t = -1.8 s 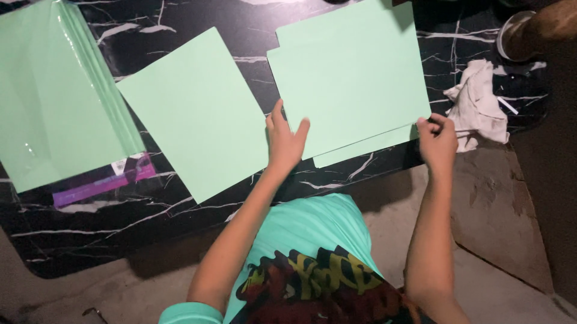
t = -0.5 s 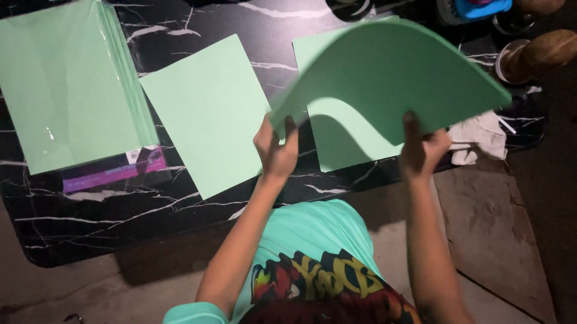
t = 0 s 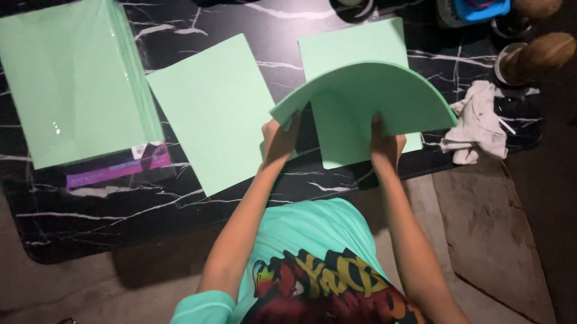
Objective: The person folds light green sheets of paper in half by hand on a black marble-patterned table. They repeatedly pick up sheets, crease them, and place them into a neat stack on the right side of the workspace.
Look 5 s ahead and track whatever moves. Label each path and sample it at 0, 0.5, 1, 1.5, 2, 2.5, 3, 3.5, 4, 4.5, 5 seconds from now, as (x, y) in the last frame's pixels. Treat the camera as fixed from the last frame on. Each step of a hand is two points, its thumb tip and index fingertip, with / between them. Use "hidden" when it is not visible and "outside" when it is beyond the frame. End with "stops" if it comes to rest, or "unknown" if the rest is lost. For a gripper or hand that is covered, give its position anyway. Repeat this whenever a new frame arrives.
light green paper stack: (365, 103) (317, 92) (226, 107) (240, 155) (240, 164) (114, 112) (111, 122) stops
light green paper stack: (353, 52) (353, 52) (353, 52) (353, 52) (353, 52) (353, 52) (353, 52) (365, 110) (359, 113) stops
left hand: (298, 113)/(295, 116) (252, 148)/(250, 146) (199, 163)/(198, 163) (193, 194)/(186, 186) (192, 188)/(175, 168) (123, 165)/(99, 177) (287, 105)/(264, 94) (328, 100)/(311, 87) (330, 105)/(305, 92) (327, 104)/(306, 89) (325, 96)/(298, 80)
right hand: (376, 116)/(379, 123) (362, 125)/(364, 134) (282, 118)/(283, 116) (303, 159)/(301, 160) (309, 170)/(305, 168) (350, 134)/(341, 122) (420, 104)/(434, 96) (399, 94)/(414, 99) (384, 103)/(406, 92) (390, 104)/(400, 91) (385, 105)/(391, 91)

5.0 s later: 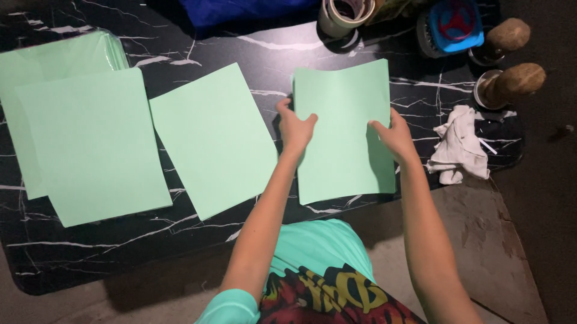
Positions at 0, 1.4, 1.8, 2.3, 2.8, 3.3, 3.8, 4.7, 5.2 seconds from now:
light green paper stack: (343, 133) (410, 120) (421, 120) (396, 81) (362, 119) (361, 116) (360, 114) (363, 120) (363, 120)
light green paper stack: (216, 140) (216, 140) (216, 140) (216, 140) (216, 140) (216, 140) (216, 140) (227, 141) (230, 140)
left hand: (314, 115)/(287, 101) (337, 128)/(329, 116) (335, 134)/(336, 127) (327, 147)/(323, 143) (335, 175)/(331, 166) (334, 169)/(321, 176) (334, 169)/(323, 178) (199, 161)/(182, 164) (204, 163)/(195, 154)
right hand: (371, 123)/(376, 109) (404, 142)/(407, 141) (405, 140)/(401, 141) (401, 145)/(410, 129) (411, 151)/(407, 149) (418, 144)/(417, 136) (419, 140)/(419, 132) (279, 133)/(289, 120) (270, 137)/(289, 119)

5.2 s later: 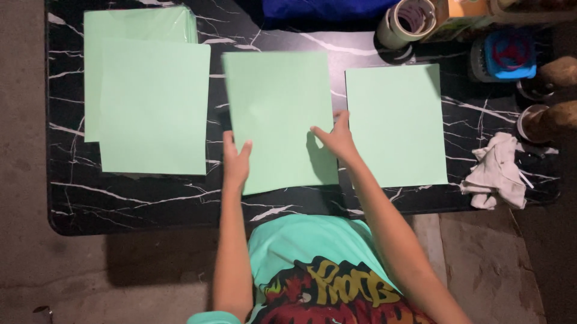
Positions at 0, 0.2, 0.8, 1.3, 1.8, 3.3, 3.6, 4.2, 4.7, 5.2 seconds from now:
light green paper stack: (281, 121) (281, 91) (307, 97) (311, 105) (349, 99) (314, 101) (391, 109) (408, 125) (401, 124) (400, 122)
left hand: (250, 141)/(243, 132) (248, 133)/(238, 120) (270, 135)/(259, 127) (275, 146)/(268, 142) (268, 139)/(268, 123) (274, 141)/(269, 141) (343, 151)/(337, 141) (364, 140)/(358, 139) (357, 140)/(349, 142) (354, 144)/(344, 153)
right hand: (312, 128)/(331, 116) (331, 115)/(337, 100) (343, 126)/(344, 119) (347, 133)/(347, 131) (417, 122)/(513, 64) (353, 146)/(370, 125) (461, 124)/(450, 128) (467, 131)/(460, 132) (456, 132)/(457, 132) (453, 130)/(456, 126)

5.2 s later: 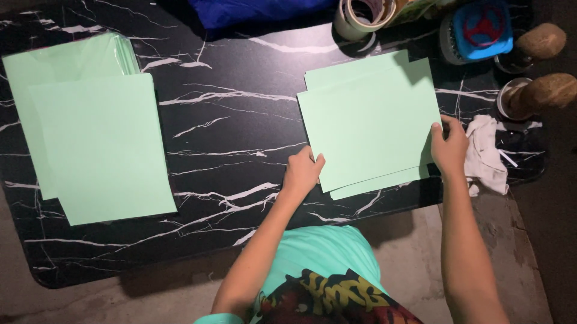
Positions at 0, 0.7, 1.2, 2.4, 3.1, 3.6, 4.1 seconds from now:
left hand: (322, 156)/(313, 165) (295, 107)/(293, 105) (306, 91)/(297, 83) (323, 88)/(304, 78) (307, 134)/(294, 124) (313, 129)/(302, 118) (313, 126)/(301, 118)
right hand: (436, 124)/(440, 117) (426, 114)/(430, 99) (330, 79)/(315, 63) (323, 84)/(309, 69) (437, 99)/(451, 86) (430, 91)/(431, 80) (434, 93)/(434, 85)

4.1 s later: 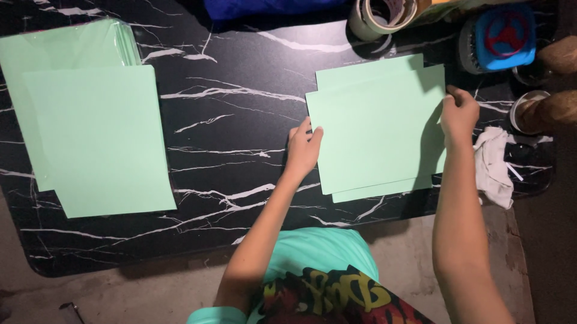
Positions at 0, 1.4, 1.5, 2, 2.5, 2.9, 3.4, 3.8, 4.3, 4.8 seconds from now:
light green paper stack: (102, 140) (102, 140) (102, 140) (102, 140) (102, 140) (106, 126) (106, 140) (99, 147) (254, 130) (260, 124)
light green paper stack: (379, 130) (379, 126) (380, 126) (379, 133) (378, 154) stops
left hand: (320, 129)/(308, 117) (314, 140)/(306, 129) (313, 143)/(306, 132) (317, 151)/(310, 137) (218, 136)/(211, 131) (96, 169)/(44, 176) (82, 186)/(50, 179) (71, 189)/(36, 176) (178, 210)/(158, 184) (231, 171)/(226, 165)
right hand: (450, 96)/(451, 87) (453, 132)/(453, 124) (456, 139)/(453, 131) (446, 147)/(451, 137) (450, 150)/(458, 141) (453, 157)/(463, 149) (417, 155)/(439, 139) (282, 185)/(284, 161) (295, 178)/(290, 163) (285, 177)/(286, 169)

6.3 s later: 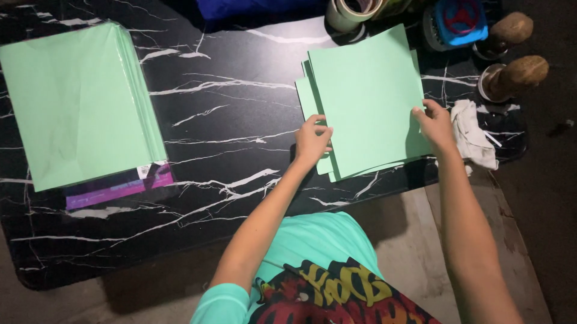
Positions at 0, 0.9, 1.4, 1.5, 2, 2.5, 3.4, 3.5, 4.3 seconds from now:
light green paper stack: (371, 101) (363, 106) stops
left hand: (332, 130)/(326, 118) (323, 131)/(321, 130) (317, 125)/(306, 125) (307, 124)/(296, 121) (305, 125)/(304, 124) (238, 170)/(248, 166) (297, 141)/(302, 140) (311, 138)/(315, 141) (318, 137)/(313, 133)
right hand: (414, 109)/(414, 104) (409, 118)/(413, 99) (412, 116)/(419, 100) (426, 113)/(434, 100) (423, 115)/(426, 103) (416, 137)/(430, 122) (401, 127)/(420, 122) (403, 127)/(418, 124) (406, 128)/(423, 119)

